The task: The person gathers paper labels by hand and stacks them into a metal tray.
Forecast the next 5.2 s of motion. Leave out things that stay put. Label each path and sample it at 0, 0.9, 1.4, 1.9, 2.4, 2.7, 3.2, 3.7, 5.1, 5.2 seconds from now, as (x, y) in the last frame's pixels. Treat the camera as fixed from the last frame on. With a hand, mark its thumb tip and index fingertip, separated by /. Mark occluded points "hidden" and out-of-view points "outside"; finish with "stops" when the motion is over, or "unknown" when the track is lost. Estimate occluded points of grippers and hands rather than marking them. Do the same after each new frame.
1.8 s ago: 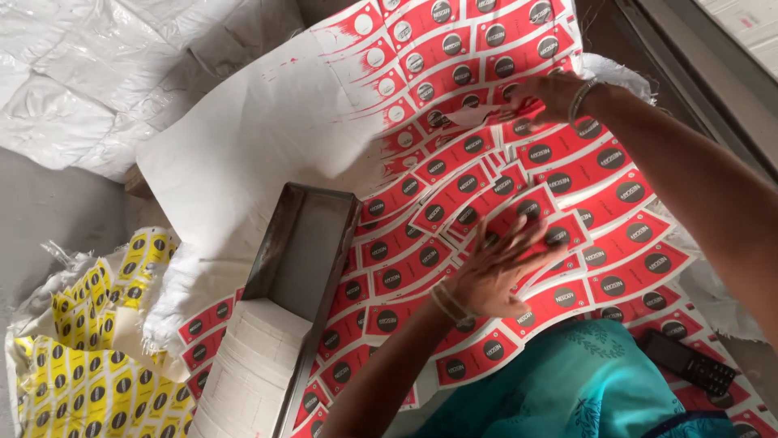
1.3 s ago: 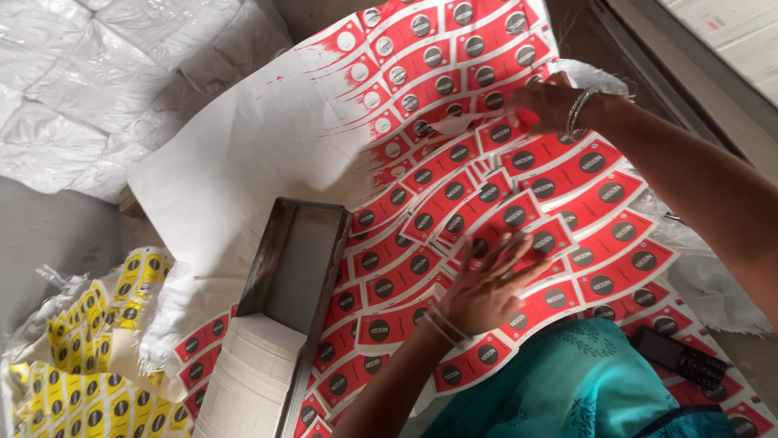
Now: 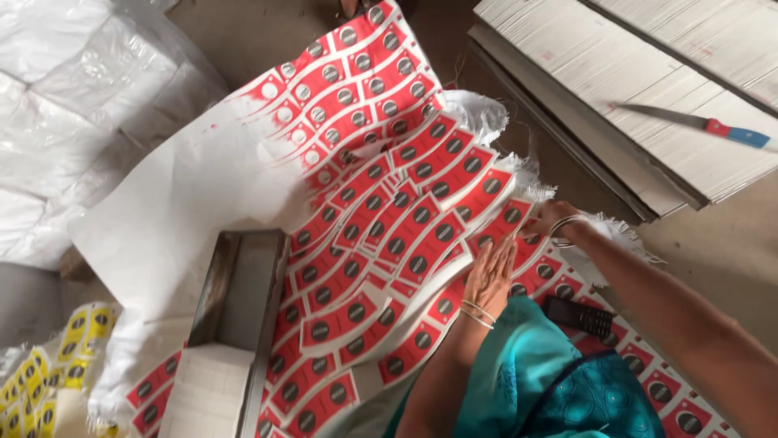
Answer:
stack of red paper labels: (501, 229) (533, 261) (553, 319) (548, 331) (581, 365) (629, 328) (511, 410) (460, 424) (373, 374) (372, 377)
left hand: (505, 278)/(511, 243) (509, 262)/(503, 229) (505, 275)/(508, 256) (518, 287)/(520, 271) (514, 280)/(515, 261) (557, 283)/(544, 265) (504, 347)/(509, 331) (445, 380)/(442, 366) (365, 359)/(371, 345) (377, 350)/(369, 341)
right hand: (522, 237)/(532, 227) (538, 257)/(563, 235) (560, 306)/(573, 294) (552, 323)/(579, 317) (602, 357)/(628, 344) (643, 318)/(657, 321) (626, 293)/(630, 285) (472, 387)/(462, 359) (384, 350)/(385, 323) (386, 352)/(389, 334)

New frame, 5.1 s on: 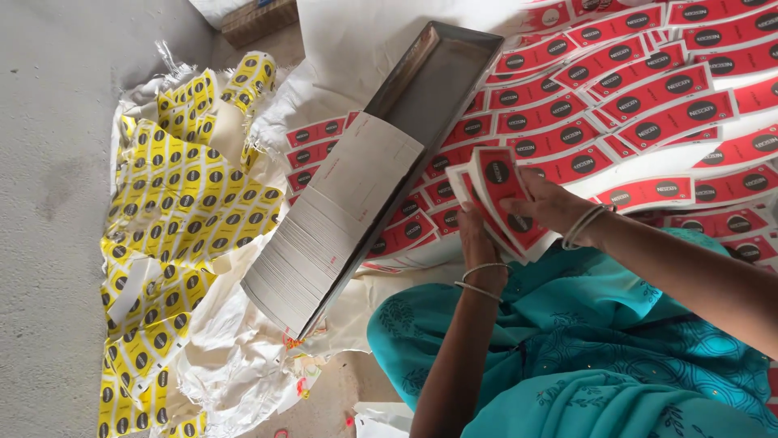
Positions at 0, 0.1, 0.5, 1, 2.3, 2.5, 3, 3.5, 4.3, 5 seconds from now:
stack of red paper labels: (501, 204) (501, 205) (539, 158) (519, 146) (506, 159) (507, 156) (417, 76) (390, 122) (400, 121) (397, 123)
left hand: (474, 202)/(475, 199) (495, 197)/(476, 194) (524, 184)/(520, 124) (459, 153)/(448, 138) (499, 185)/(470, 136) (503, 187)/(475, 135) (385, 156)/(343, 130) (379, 144)/(366, 123) (392, 142)/(379, 123) (392, 140)/(387, 112)
right hand: (499, 201)/(504, 182) (502, 203)/(503, 194) (543, 175)/(538, 99) (546, 174)/(543, 115) (543, 173)/(530, 129) (542, 168)/(526, 124) (446, 106)/(455, 58) (425, 143)/(416, 115) (425, 161)/(418, 119) (435, 148)/(419, 104)

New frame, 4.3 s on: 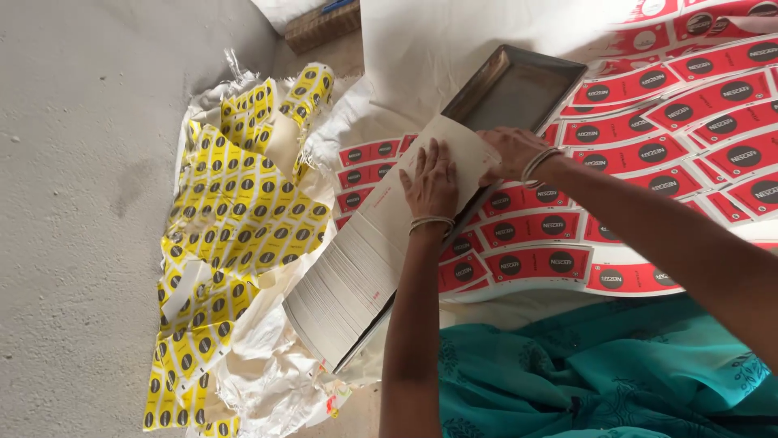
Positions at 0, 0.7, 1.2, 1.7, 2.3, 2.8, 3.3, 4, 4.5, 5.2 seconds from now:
stack of red paper labels: (464, 144) (453, 145) (424, 132) stops
stack of red paper labels: hidden hidden hidden outside outside outside outside outside outside (730, 152)
left hand: (450, 162)/(438, 141) (450, 160)/(449, 131) (744, 215)/(770, 147) (697, 91)/(675, 49) outside outside outside outside (750, 47)/(763, 8) (746, 38)/outside
right hand: (482, 184)/(478, 139) (495, 172)/(484, 127) outside (766, 185)/outside outside outside outside outside outside outside

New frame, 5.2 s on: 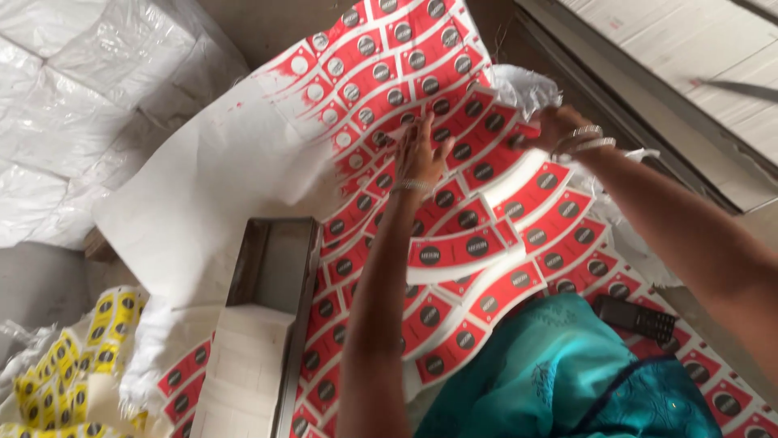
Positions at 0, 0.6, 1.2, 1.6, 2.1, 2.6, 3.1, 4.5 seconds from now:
stack of red paper labels: (453, 251) (453, 251) (453, 251) (453, 251) (453, 251) (453, 251) (464, 202) (463, 241)
small stack of red paper labels: (498, 158) (507, 142) (507, 121) (508, 116) (520, 110) (600, 117) (564, 141) (466, 267)
left hand: (450, 143)/(428, 115) (494, 141)/(502, 112) (498, 131)/(508, 110) (499, 134)/(502, 106) (494, 121)/(507, 95) (484, 117)/(491, 87) (527, 270)/(544, 206) (455, 198)/(447, 191)
right hand: (516, 146)/(531, 120) (520, 152)/(540, 130) (517, 150)/(535, 117) (510, 144)/(517, 127) (523, 144)/(541, 119) (637, 160)/(648, 145) (571, 144)/(587, 124) (476, 209)/(489, 186)

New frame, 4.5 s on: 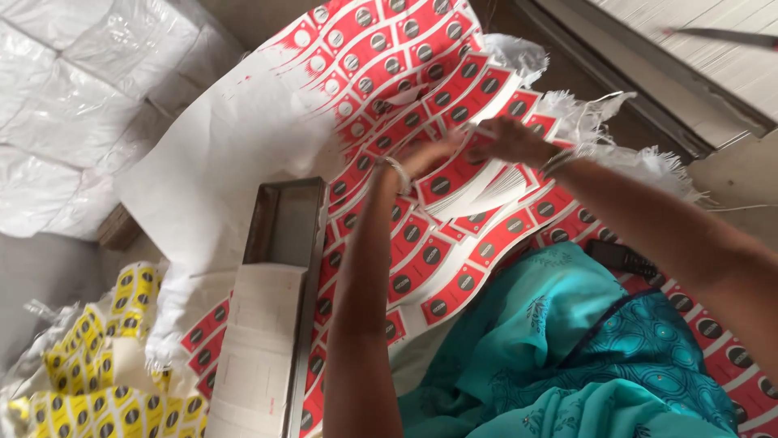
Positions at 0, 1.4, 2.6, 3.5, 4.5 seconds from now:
stack of red paper labels: (459, 185) (489, 192) (457, 147) (420, 236) (403, 232)
small stack of red paper labels: (457, 174) (490, 180) (454, 146) (430, 238) (413, 233)
left hand: (450, 142)/(443, 143) (507, 179)/(478, 172) (438, 147)/(442, 138) (432, 260)/(384, 216) (417, 262)/(355, 221)
right hand: (470, 154)/(482, 134) (500, 206)/(505, 202) (447, 181)/(484, 113) (449, 243)/(405, 202) (431, 234)/(403, 208)

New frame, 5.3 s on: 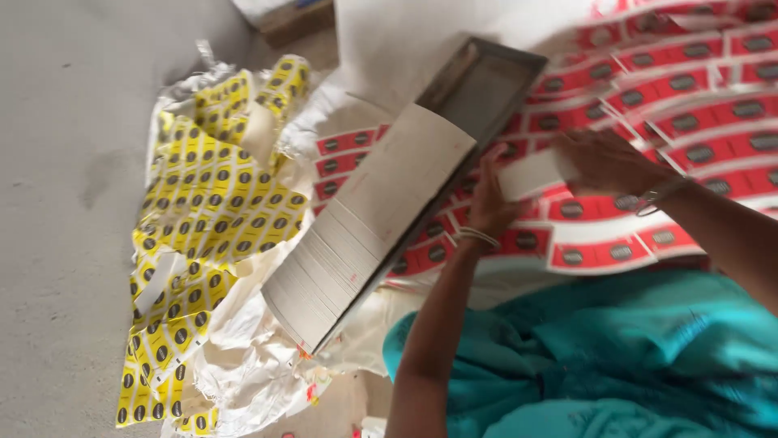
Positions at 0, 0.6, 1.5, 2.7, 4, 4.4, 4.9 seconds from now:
stack of red paper labels: (532, 175) (452, 79) (472, 79) (597, 79) stops
small stack of red paper labels: (535, 183) (459, 102) (433, 111) hidden hidden hidden hidden
fanned bunch of red paper labels: (705, 128) (705, 128) (705, 128) (718, 154) (687, 240) (672, 242) (670, 278)
left hand: (540, 197)/(505, 143) (408, 120)/(394, 99) (452, 143)/(450, 97) (701, 123)/(675, 97) (648, 231)/(649, 208) (649, 226)/(639, 214) (637, 253)/(623, 220)
right hand: (572, 189)/(561, 153) (473, 116)/(487, 75) (442, 152)/(439, 128) (746, 168)/(755, 155) (717, 231)/(712, 206) (685, 218)/(701, 201) (699, 251)/(698, 229)

